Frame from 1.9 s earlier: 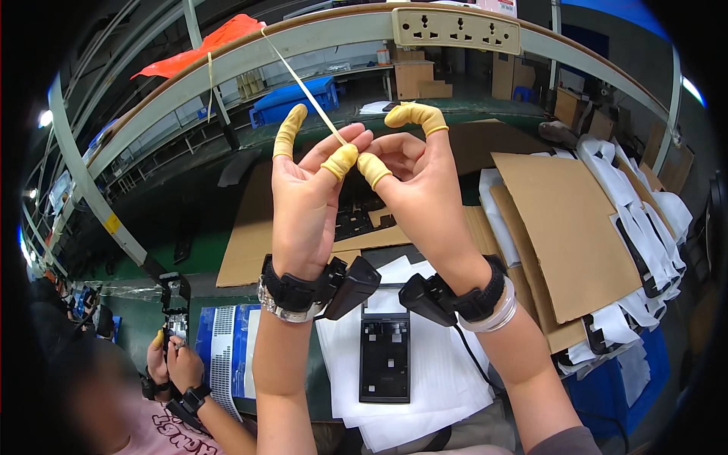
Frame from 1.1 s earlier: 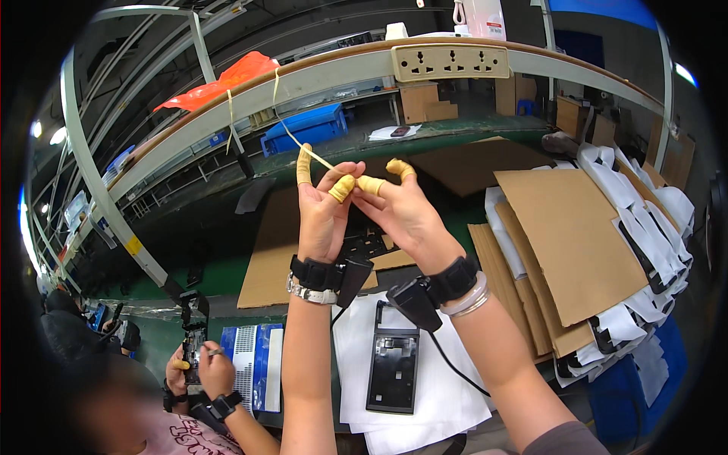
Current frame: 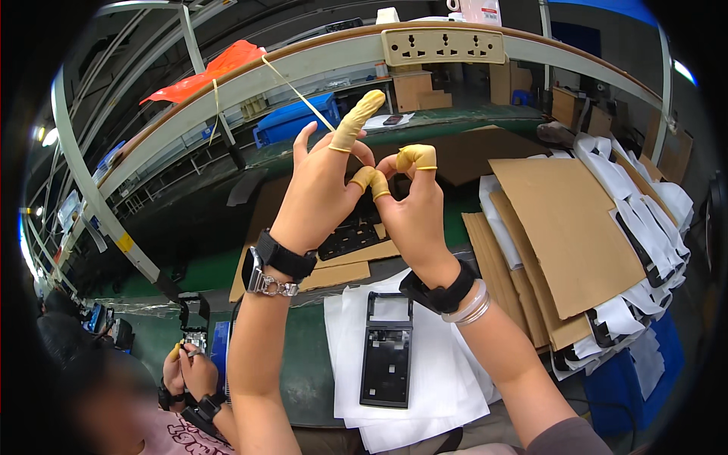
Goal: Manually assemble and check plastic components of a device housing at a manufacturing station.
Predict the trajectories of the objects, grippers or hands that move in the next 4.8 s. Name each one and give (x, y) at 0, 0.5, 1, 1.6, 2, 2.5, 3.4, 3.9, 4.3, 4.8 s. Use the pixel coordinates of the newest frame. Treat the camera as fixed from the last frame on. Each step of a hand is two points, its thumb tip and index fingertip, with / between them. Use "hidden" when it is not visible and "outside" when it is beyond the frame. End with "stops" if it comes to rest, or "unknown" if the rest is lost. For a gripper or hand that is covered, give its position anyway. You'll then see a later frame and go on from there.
long masking tape strip: (303, 97) (300, 99) (304, 104) (317, 92) (288, 79) (288, 79) (288, 79) hidden hidden hidden
small masking tape piece: hidden hidden hidden hidden (385, 198) (420, 260) (484, 325) (460, 281) (412, 305) (419, 315)
left hand: (362, 174)/(372, 121) (356, 177)/(363, 101) (356, 174)/(365, 152) (332, 214)/(332, 178) (373, 245)/(317, 182) (408, 283)/(317, 198) (472, 341)/(446, 310) (393, 322)/(353, 266) (436, 399)/(426, 364) (449, 425)/(444, 386)
right hand: (376, 177)/(397, 159) (377, 175)/(400, 157) (367, 166)/(391, 144) (329, 152)/(338, 120) (475, 195)/(440, 162) (543, 299)/(494, 187) (488, 349)/(564, 245) (466, 275)/(494, 217) (417, 302)/(421, 273) (421, 318)/(427, 279)

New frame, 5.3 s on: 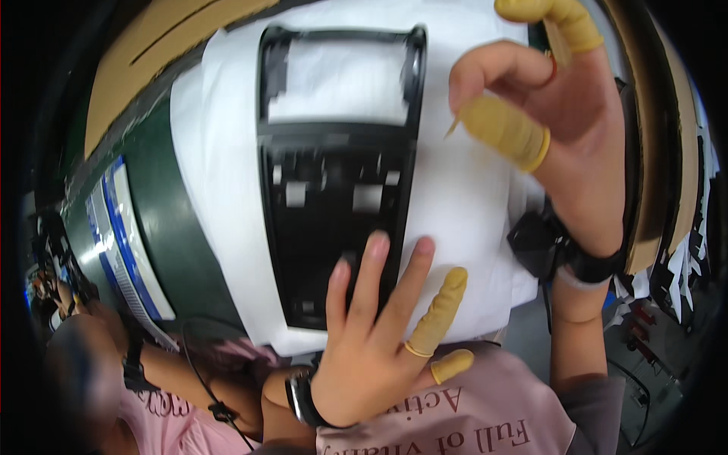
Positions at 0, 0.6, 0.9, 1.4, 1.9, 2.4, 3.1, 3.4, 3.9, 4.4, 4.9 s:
small masking tape piece: (452, 127) (433, 80) (446, 53) (440, 56) (448, 76) (515, 94) (455, 131) (439, 129) (421, 118) (400, 117) (458, 131)
black plastic housing: (338, 176) (338, 207) (332, 268) (300, 222) (345, 196) (353, 188) (366, 176) (365, 171) (358, 180) (355, 179) (370, 176)
left hand: (462, 347)/(459, 275) (317, 285)/(280, 215) (242, 314)/(271, 258) (178, 251)/(223, 239) (360, 290)/(318, 199) unknown
right hand: (467, 112)/(502, 12) (453, 68)/(454, 1) (481, 50)/outside (472, 50)/(446, 1) (475, 59)/(449, 19) (550, 85)/outside (460, 125)/outside (447, 123)/outside (423, 137)/outside (506, 72)/outside (464, 131)/outside

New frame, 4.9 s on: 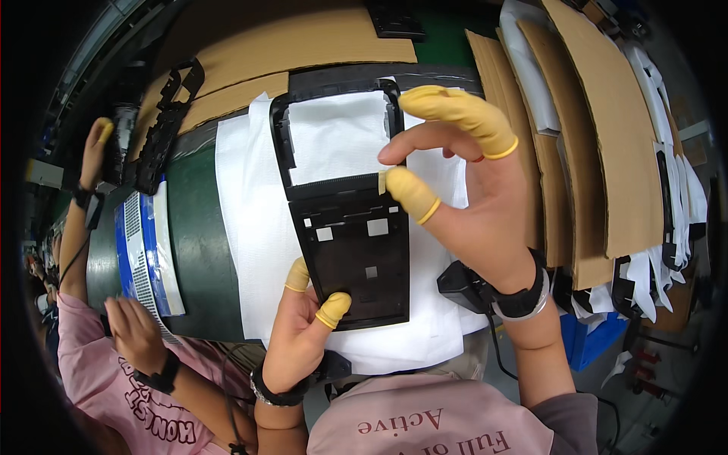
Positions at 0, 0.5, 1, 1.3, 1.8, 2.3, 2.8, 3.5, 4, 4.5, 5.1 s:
small masking tape piece: (382, 182) (383, 188) (384, 191) (383, 187) (386, 187) (387, 187) (385, 191) (309, 167) (188, 214) hidden hidden
black plastic housing: (349, 216) (352, 219) (351, 219) (351, 217) (351, 221) (350, 220) (353, 223) (313, 214) (116, 222) hidden hidden
left hand: (348, 301)/(327, 245) (351, 301)/(329, 246) (351, 302)/(329, 249) (349, 302)/(326, 248) (349, 308)/(321, 247) (348, 308)/(324, 248) (350, 309)/(332, 251) (318, 278)/(307, 225) (227, 398)/(142, 284) unknown
right hand: (393, 184)/(410, 97) (387, 187)/(388, 107) (392, 186)/(394, 99) (391, 180)/(393, 92) (440, 132)/(466, 47) (384, 202)/(403, 84) (408, 167)/(449, 75) (401, 297)/(387, 264) (390, 304)/(373, 266) (364, 317)/(343, 276) (352, 305)/(343, 282)

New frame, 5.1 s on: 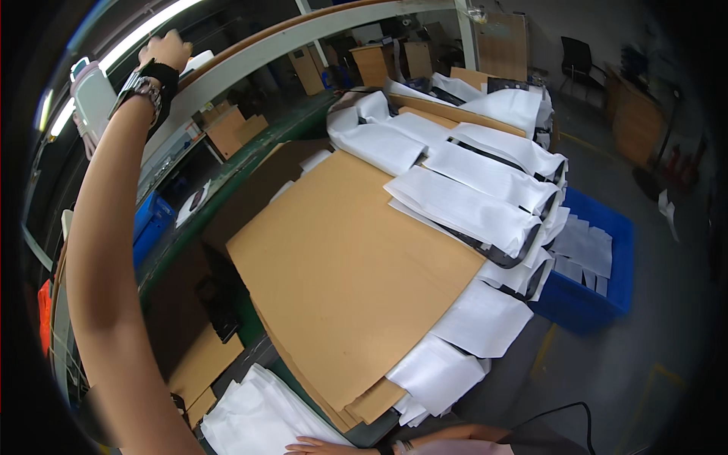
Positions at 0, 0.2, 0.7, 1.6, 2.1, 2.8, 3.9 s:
black plastic housing: (466, 225) (466, 225) (424, 281) (260, 435) (237, 454) outside hidden
white foam wrapping sheet: (464, 208) (464, 208) (421, 263) (243, 445) stops
left hand: (184, 43)/(171, 40) (401, 156)/(428, 111) (406, 309)/(388, 261) outside/(271, 452) outside outside/(219, 449) (354, 221)/(339, 181)
right hand: outside outside outside outside/(294, 441) outside/(312, 453) (325, 453)/(305, 451) outside

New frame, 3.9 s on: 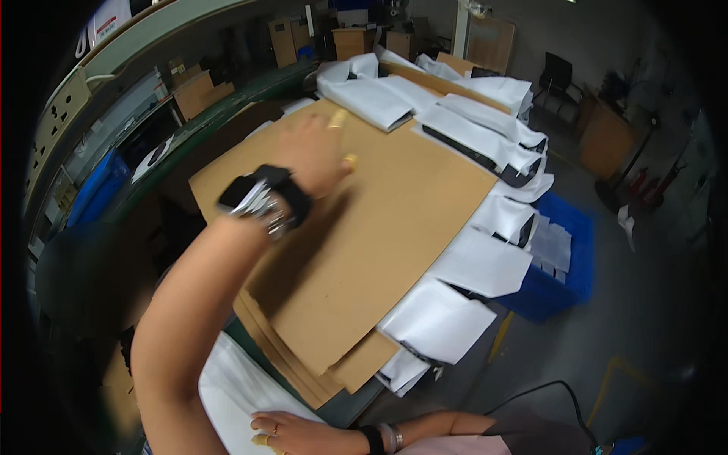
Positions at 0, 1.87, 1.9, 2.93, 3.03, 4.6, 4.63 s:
black plastic housing: (475, 154) (246, 393) (247, 392) (219, 443) (215, 441) outside outside
white foam wrapping sheet: (475, 136) (205, 429) (206, 428) (185, 432) stops
left hand: (344, 163)/(335, 121) outside outside/(268, 454) outside outside outside outside
right hand: (278, 452)/(263, 441) outside/(252, 424) outside/(253, 423) (286, 446)/(266, 426) stops

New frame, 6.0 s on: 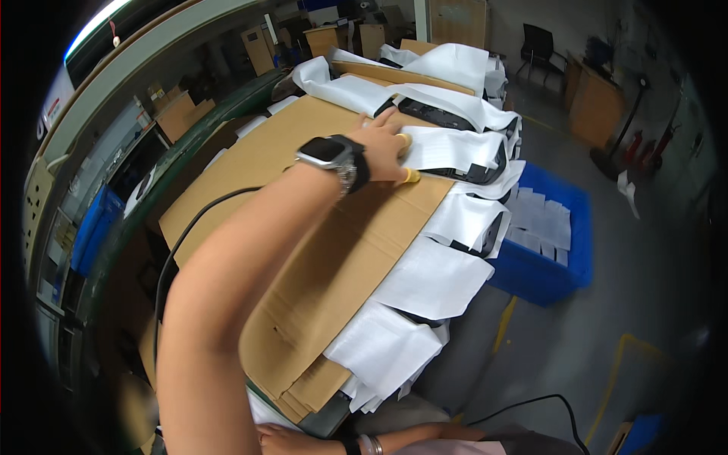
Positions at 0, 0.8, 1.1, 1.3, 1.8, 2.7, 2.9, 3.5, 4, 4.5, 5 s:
black plastic housing: (455, 167) (230, 421) (226, 416) (229, 418) (214, 433) outside outside (118, 355) (121, 362) (124, 370) (127, 379)
white foam wrapping sheet: (453, 149) (208, 440) (223, 420) (230, 413) (237, 419) (237, 419) (237, 419) (237, 419) (237, 419) hidden hidden
black plastic housing: (347, 97) (347, 97) (347, 97) (347, 97) (347, 97) (347, 97) (347, 97) (347, 97) (347, 97) (344, 127) (218, 423)
white foam wrapping sheet: (341, 88) (341, 88) (341, 88) (341, 88) (341, 88) (341, 88) (341, 88) (341, 88) (341, 88) (335, 115) (201, 441)
left hand: (406, 177)/(388, 153) outside outside/(251, 454) outside/(227, 454) outside outside outside/(172, 453) (146, 366)/(127, 356) (265, 162)/(258, 126) (350, 158)/(350, 153) outside
right hand: outside/(250, 448) (268, 442)/(248, 421) (269, 450)/(245, 426) (269, 448)/(251, 433) (270, 449)/(257, 439) (284, 450)/(262, 441) (281, 445)/(260, 437) (275, 449)/(277, 442) outside/(256, 447) outside/(250, 450) (270, 453)/(261, 445)

